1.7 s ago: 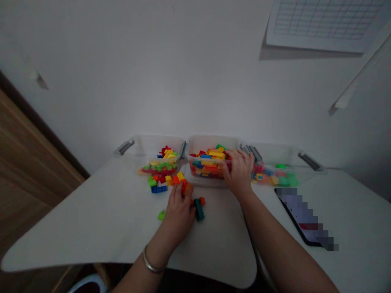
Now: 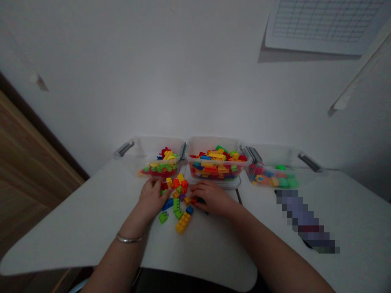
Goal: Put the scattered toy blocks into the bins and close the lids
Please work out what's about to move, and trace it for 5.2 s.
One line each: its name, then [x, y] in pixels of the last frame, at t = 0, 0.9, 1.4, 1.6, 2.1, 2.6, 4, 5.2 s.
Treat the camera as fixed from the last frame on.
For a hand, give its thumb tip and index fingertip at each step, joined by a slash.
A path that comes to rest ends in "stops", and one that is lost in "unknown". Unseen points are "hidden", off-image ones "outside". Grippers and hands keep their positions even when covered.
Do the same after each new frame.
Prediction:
small orange block: [185, 185] [187, 187] [193, 190] [196, 191] [201, 185] [201, 181] [230, 155] [224, 158]
small lime green block: hidden hidden hidden hidden [195, 190] [193, 184] stops
left hand: [169, 188]/[163, 179] [183, 186]/[186, 179] [190, 191]/[192, 185] [191, 191]/[193, 187] [189, 189]/[193, 186] [196, 190]/[197, 179] stops
right hand: [195, 204]/[190, 200] [200, 192]/[193, 181] [202, 188]/[195, 182] [200, 193]/[193, 187] [204, 188]/[199, 183] [202, 184]/[199, 179] [235, 158]/[231, 156] [199, 187]/[196, 184]

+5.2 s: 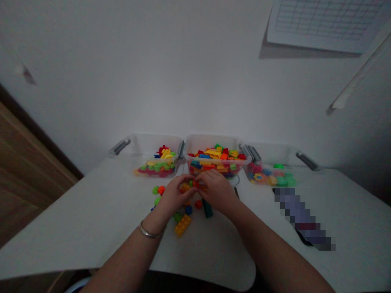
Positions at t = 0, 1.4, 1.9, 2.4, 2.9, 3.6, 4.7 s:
small lime green block: [191, 183] [194, 183] [194, 181] [192, 181] [193, 182] [233, 152] [231, 155]
left hand: [195, 188]/[195, 180] [191, 186]/[193, 175] [191, 185]/[191, 177] [192, 184]/[190, 181] [192, 184]/[191, 182] [191, 185]/[196, 182] [184, 190]/[190, 184]
right hand: [197, 187]/[195, 184] [235, 155]/[234, 155] [235, 156]/[231, 152] [196, 187]/[194, 182] [197, 186]/[195, 181] [236, 157]/[234, 152] [231, 157]/[229, 148]

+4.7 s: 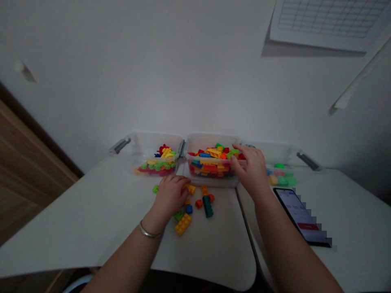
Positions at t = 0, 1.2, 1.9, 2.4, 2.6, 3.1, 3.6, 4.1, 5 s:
short yellow block: [191, 189] [194, 188] [239, 146] [230, 151] [228, 151] [231, 153] stops
small yellow block: [205, 190] [205, 190] [205, 190] [205, 190] [205, 190] [205, 190] [205, 192] [206, 192] [240, 152]
left hand: [185, 189]/[191, 183] [187, 192]/[188, 191] [186, 184]/[189, 179] [187, 184]/[190, 180] stops
right hand: [233, 157]/[231, 147] [199, 191]/[199, 193] [244, 152]/[244, 146] [233, 156]/[230, 154] [231, 157]/[229, 154] [215, 180]/[200, 182] [207, 190]/[198, 192] [210, 188]/[206, 190] [246, 155]/[244, 149]

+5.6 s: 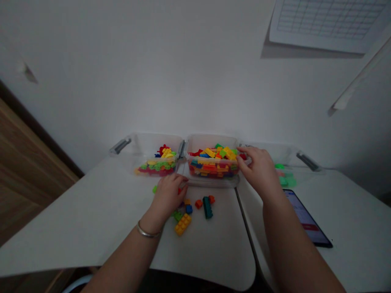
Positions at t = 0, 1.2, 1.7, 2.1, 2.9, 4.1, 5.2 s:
long teal block: [207, 208] [207, 208] [207, 208] [207, 208] [207, 208] [213, 195] [212, 196]
small orange block: [212, 199] [212, 199] [212, 199] [212, 199] [212, 199] [218, 191] [247, 146]
small red-orange block: [199, 203] [199, 204] [205, 196] stops
left hand: [185, 186]/[186, 182] [172, 173]/[181, 173] [159, 170]/[165, 170] [152, 168]/[158, 169] [162, 169]/[165, 169] [178, 173]/[185, 173] [184, 178]/[188, 179]
right hand: [237, 159]/[235, 151] [199, 206]/[192, 192] [176, 238]/[164, 226] [173, 233]/[166, 218] [176, 214]/[176, 210] [222, 189]/[220, 190] [249, 152]/[247, 142]

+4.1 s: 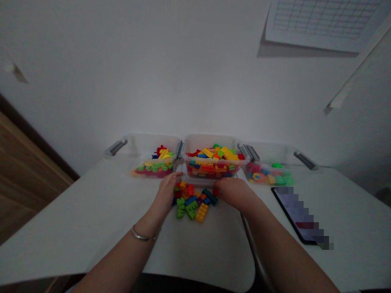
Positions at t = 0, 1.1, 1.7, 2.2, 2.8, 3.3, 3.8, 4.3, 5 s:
long teal block: [210, 197] [209, 197] [209, 197] [209, 197] [208, 194] [209, 175] [231, 149] [208, 161] [207, 161]
small orange block: [216, 192] [244, 147] [238, 154] [237, 155] [237, 155] [237, 155] hidden hidden hidden
left hand: [174, 175]/[181, 174] [180, 180]/[184, 181] [181, 181]/[185, 181] [181, 181]/[185, 180] [184, 185]/[190, 183] stops
right hand: [219, 190]/[218, 191] [246, 152]/[244, 142] [242, 155]/[237, 150] [223, 174]/[217, 169] [213, 199]/[215, 197] [218, 178]/[214, 171] [239, 153]/[239, 147] [219, 164]/[217, 158] [228, 163]/[222, 154]

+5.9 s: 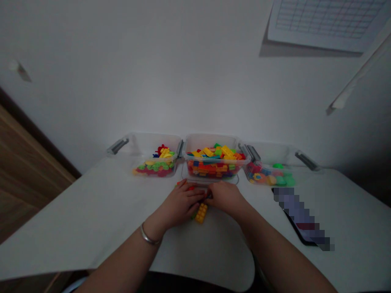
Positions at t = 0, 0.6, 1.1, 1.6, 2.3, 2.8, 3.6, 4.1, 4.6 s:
small blue block: [210, 196] [216, 188] [240, 148] [232, 155] [231, 155] [230, 156] hidden hidden hidden
small red-orange block: [203, 196] [203, 196] [203, 196] [203, 196] [203, 196] [201, 195] [218, 165] [224, 152] hidden
left hand: [197, 204]/[208, 197] [198, 202]/[207, 196] [194, 196]/[201, 190] [193, 195]/[201, 188] [189, 188]/[196, 183] stops
right hand: [206, 199]/[210, 197] [218, 190]/[217, 189] [242, 153]/[245, 146] [235, 155]/[232, 156] [221, 170]/[216, 168] [202, 196]/[197, 195] [219, 167]/[219, 163] [224, 159]/[221, 157] [220, 166]/[219, 153]

